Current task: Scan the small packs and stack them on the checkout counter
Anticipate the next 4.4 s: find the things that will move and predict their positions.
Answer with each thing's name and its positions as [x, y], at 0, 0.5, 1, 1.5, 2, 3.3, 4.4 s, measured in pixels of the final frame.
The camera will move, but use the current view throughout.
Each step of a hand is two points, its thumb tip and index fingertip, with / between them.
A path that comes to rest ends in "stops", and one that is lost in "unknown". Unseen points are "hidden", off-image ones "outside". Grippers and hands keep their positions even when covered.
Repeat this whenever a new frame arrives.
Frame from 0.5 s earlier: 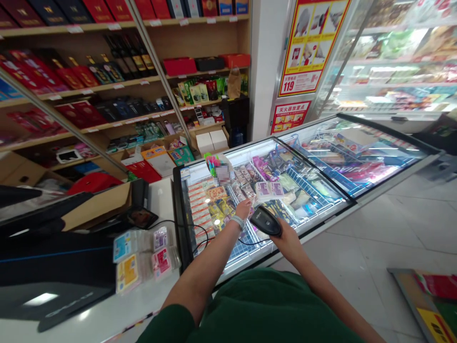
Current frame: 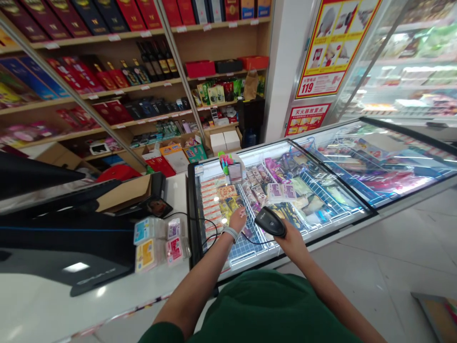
small clear pack with red label: [174, 250] [174, 250] [174, 250] [174, 250] [174, 250] [185, 235] [206, 227]
left hand: [245, 217]/[246, 208] [234, 225]/[235, 215] [222, 231]/[221, 218] [204, 239]/[201, 223] [189, 257]/[184, 234] [182, 242]/[182, 235] [210, 233]/[207, 223]

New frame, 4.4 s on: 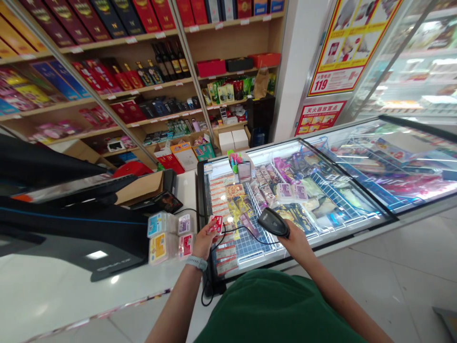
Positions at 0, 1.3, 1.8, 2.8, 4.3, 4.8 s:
small clear pack with red label: [215, 224] [217, 227] [216, 229] [217, 221] [222, 203] [225, 201]
left hand: [219, 230]/[216, 221] [217, 228]/[220, 226] [214, 235]/[213, 234] [213, 228]/[214, 231] [219, 211]/[219, 207] [222, 208]/[222, 205]
right hand: [281, 234]/[277, 226] [278, 235]/[273, 222] [278, 234]/[275, 223] [278, 235]/[275, 223] [278, 234]/[273, 224] [277, 227]/[271, 218]

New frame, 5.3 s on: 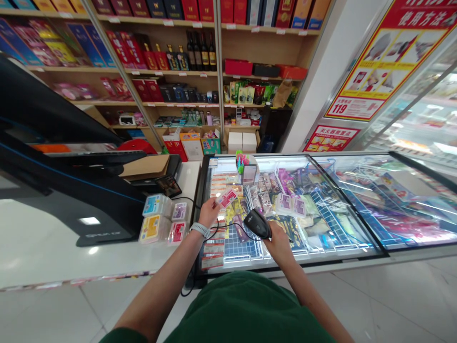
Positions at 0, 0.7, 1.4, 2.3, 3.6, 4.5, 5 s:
black handheld barcode scanner: [258, 225] [258, 226] [257, 226] [257, 225] [262, 224] [293, 232] [294, 233]
small clear pack with red label: [227, 199] [226, 199] [226, 200] [226, 199] [236, 202] [301, 207] [302, 204]
right hand: [268, 236]/[262, 225] [266, 237]/[262, 226] [266, 238]/[262, 227] [266, 237]/[262, 228] [271, 237]/[267, 228] [295, 244]/[296, 234] [295, 244]/[296, 234]

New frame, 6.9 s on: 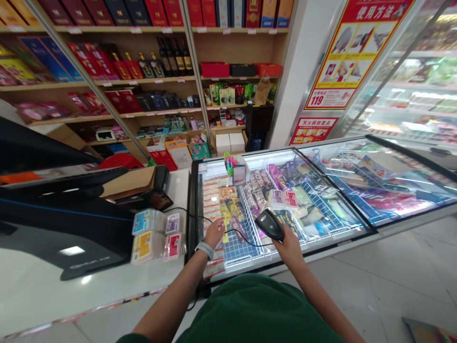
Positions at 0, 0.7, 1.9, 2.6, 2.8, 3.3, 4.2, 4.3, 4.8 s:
small clear pack with red label: [172, 246] [172, 246] hidden [172, 240] [176, 231] [198, 230] [205, 232] stops
left hand: [223, 227]/[226, 219] [209, 235]/[212, 226] [180, 248]/[183, 232] [178, 240]/[175, 229] [177, 237]/[174, 227] [195, 238]/[193, 225] [207, 240]/[205, 228] stops

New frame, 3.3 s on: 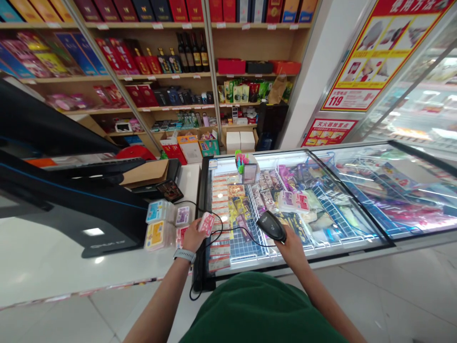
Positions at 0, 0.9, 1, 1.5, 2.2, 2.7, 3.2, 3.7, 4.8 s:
black handheld barcode scanner: [271, 226] [270, 227] [271, 227] [271, 227] [271, 227] [271, 227] [271, 227] [270, 227] [269, 214]
small clear pack with red label: [206, 224] [213, 227] [214, 227] [213, 227] [213, 226] [210, 224] [208, 219] [210, 215] [224, 201]
left hand: [203, 232]/[202, 219] [215, 235]/[214, 223] [214, 235]/[214, 223] [215, 233]/[212, 223] [214, 227]/[211, 222] [210, 224]/[208, 224] [206, 224]/[205, 225] [203, 220]/[204, 219] [218, 208]/[217, 205]
right hand: [279, 238]/[276, 229] [278, 238]/[275, 229] [278, 238]/[275, 229] [278, 239]/[275, 229] [279, 239]/[276, 230] [278, 239]/[275, 229] [278, 239]/[275, 229] [278, 238]/[276, 230] [279, 226]/[274, 215]

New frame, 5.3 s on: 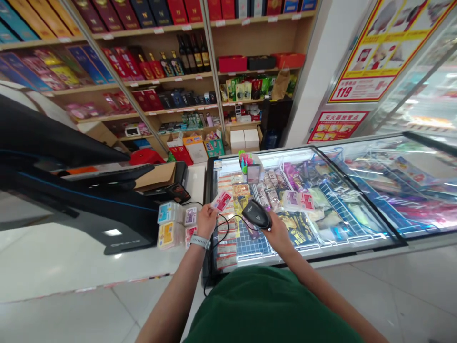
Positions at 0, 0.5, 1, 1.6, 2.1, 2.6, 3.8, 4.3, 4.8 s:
black handheld barcode scanner: [256, 214] [261, 219] [261, 225] [264, 222] [267, 222] [266, 222] [266, 223] [268, 222] [276, 223]
small clear pack with red label: [222, 201] [229, 207] [233, 211] [233, 205] [235, 201] [235, 204] [236, 204] [241, 205] [266, 206]
left hand: [217, 209]/[216, 207] [225, 215]/[224, 210] [231, 219]/[227, 215] [231, 214]/[226, 210] [233, 209]/[229, 206] [232, 212]/[229, 208] [234, 213]/[230, 209] [241, 214]/[236, 210] [267, 211]/[264, 212]
right hand: [264, 225]/[261, 215] [268, 229]/[265, 221] [270, 233]/[266, 225] [272, 231]/[268, 224] [274, 233]/[271, 224] [274, 233]/[271, 224] [274, 234]/[270, 224] [275, 233]/[272, 224] [282, 235]/[280, 226]

